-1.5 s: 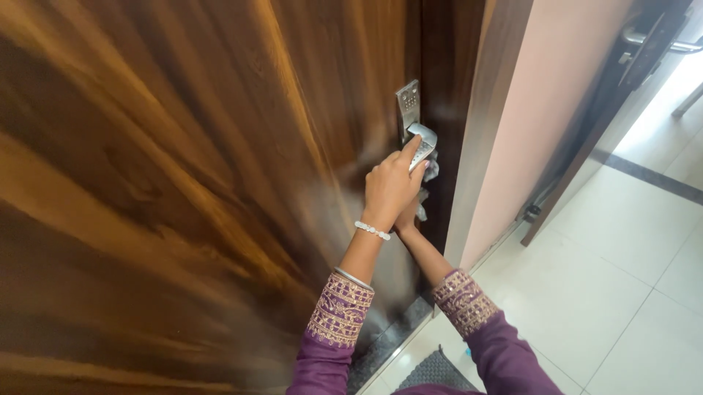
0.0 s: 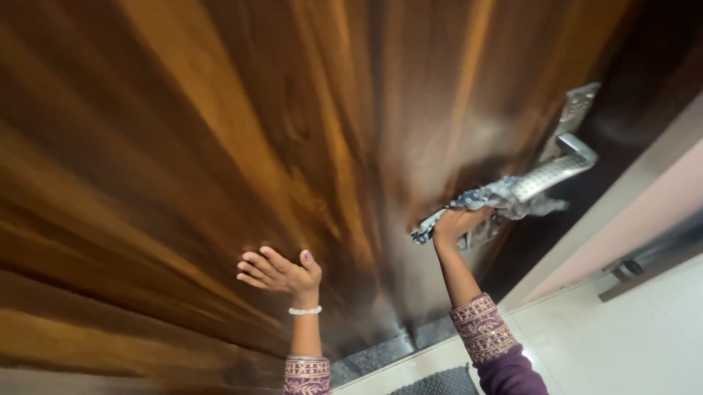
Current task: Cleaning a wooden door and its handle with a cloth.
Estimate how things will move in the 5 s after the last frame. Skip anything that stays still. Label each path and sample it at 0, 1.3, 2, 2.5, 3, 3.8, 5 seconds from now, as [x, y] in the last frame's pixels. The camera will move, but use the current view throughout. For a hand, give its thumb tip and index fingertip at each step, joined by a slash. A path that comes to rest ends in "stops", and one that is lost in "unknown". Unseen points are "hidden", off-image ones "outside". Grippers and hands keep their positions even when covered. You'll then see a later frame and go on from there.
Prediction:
blue patterned cloth: [489, 203] [240, 317] [266, 338] [141, 332] [296, 353] outside [87, 341]
left hand: [303, 250]/[261, 247] [237, 320]/[232, 316] [286, 320]/[248, 335] [173, 311]/[120, 315] [284, 347]/[263, 352] outside outside
right hand: [470, 197]/[496, 195] [328, 340]/[313, 310] [351, 252]/[361, 225] [351, 247]/[359, 222] [350, 258]/[356, 233] outside [105, 377]/[69, 370]

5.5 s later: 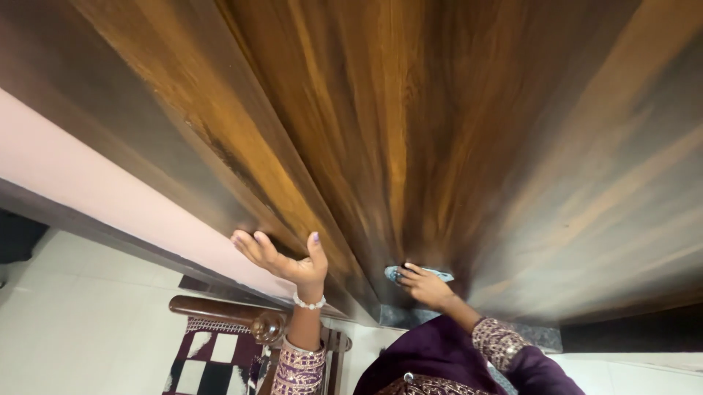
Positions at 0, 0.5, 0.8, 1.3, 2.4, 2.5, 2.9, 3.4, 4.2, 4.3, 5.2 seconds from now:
blue patterned cloth: [415, 274] [619, 200] [646, 206] [368, 242] [669, 262] [685, 242] [509, 248] [683, 278] [698, 258] [676, 271] [523, 238]
left hand: [314, 234]/[258, 233] [305, 231]/[255, 238] [306, 233]/[258, 239] [301, 235]/[259, 241] [297, 229]/[256, 236] [298, 227]/[258, 234] [378, 210]/[349, 197] [504, 203]/[485, 177] [504, 196]/[485, 170] stops
right hand: [410, 289]/[399, 280] [600, 210]/[628, 201] [647, 210]/[697, 224] [381, 259]/[367, 253] [645, 243]/[700, 263] [634, 240]/[697, 244] [497, 264]/[485, 247] [659, 276]/outside [683, 259]/outside [649, 266]/[693, 276] [495, 252]/[485, 237]

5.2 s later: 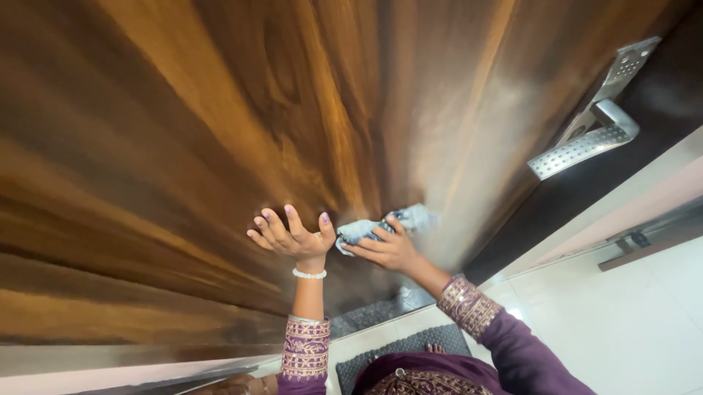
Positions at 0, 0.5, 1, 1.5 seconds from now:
blue patterned cloth: [382, 228] [510, 167] [347, 201] [515, 110]
right hand: [367, 251]/[349, 243] [510, 168]/[538, 164] [322, 233]/[313, 220] [498, 123]/[525, 104]

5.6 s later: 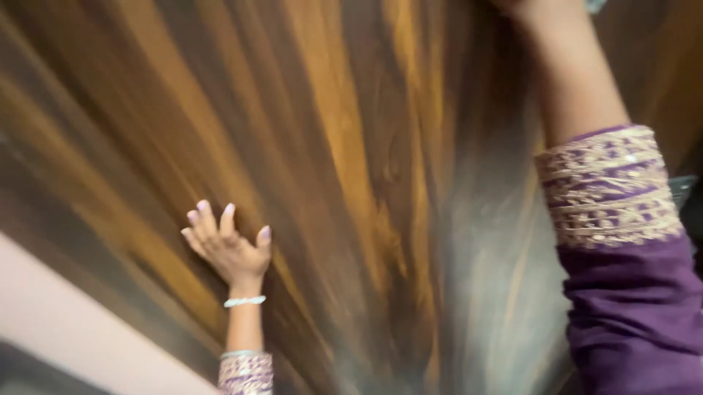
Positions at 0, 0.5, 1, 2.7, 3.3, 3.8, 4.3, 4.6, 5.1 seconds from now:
blue patterned cloth: hidden hidden [197, 54] hidden [345, 101] [249, 221] [267, 145] [324, 186] [81, 69]
left hand: [266, 224]/[237, 209] [257, 225]/[226, 205] [245, 237]/[193, 225] [213, 226]/[189, 207] [212, 229]/[191, 211] [305, 287]/[246, 222] [332, 184]/[295, 146] [342, 223]/[358, 205] [48, 10]/outside

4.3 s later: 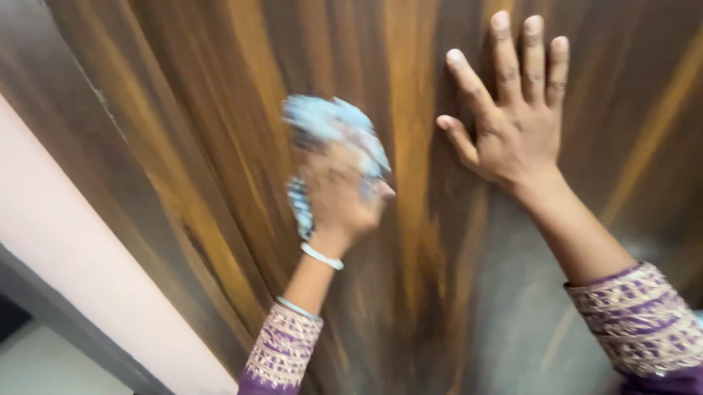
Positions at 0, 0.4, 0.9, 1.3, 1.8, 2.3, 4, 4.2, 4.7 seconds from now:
blue patterned cloth: [333, 143] [375, 189] [188, 58] [201, 138] [194, 169] [162, 112] [271, 339] [318, 305] [295, 237]
left hand: [385, 188]/[358, 147] [387, 227]/[407, 212] [177, 6]/outside [242, 145]/[195, 118] [202, 199]/[203, 170] [113, 68]/[108, 80] [285, 343]/[262, 319] [339, 309]/[313, 276] [328, 273]/[295, 251]
right hand: [436, 117]/[448, 51] [445, 113]/[451, 54] [439, 124]/[443, 73] [446, 124]/[444, 80] [444, 129]/[434, 92] [455, 129]/[451, 84] [408, 174]/[401, 139] [346, 309]/[328, 272] unknown

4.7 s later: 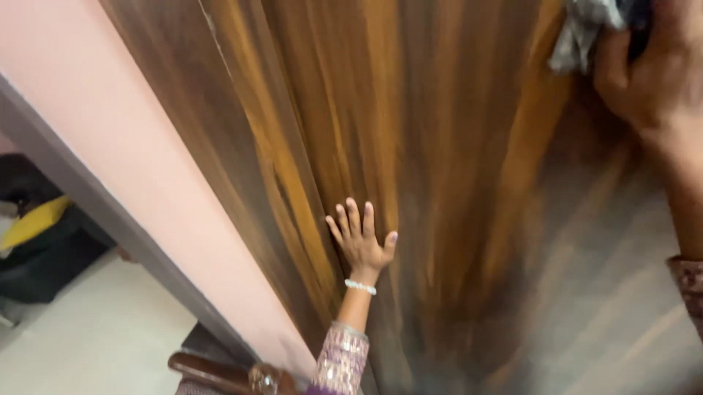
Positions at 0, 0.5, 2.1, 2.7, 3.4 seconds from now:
blue patterned cloth: [380, 189] [367, 94] outside [502, 111] hidden
left hand: [396, 231]/[367, 204] [387, 231]/[347, 215] [371, 230]/[337, 205] [371, 229]/[340, 203] [360, 227]/[334, 203]

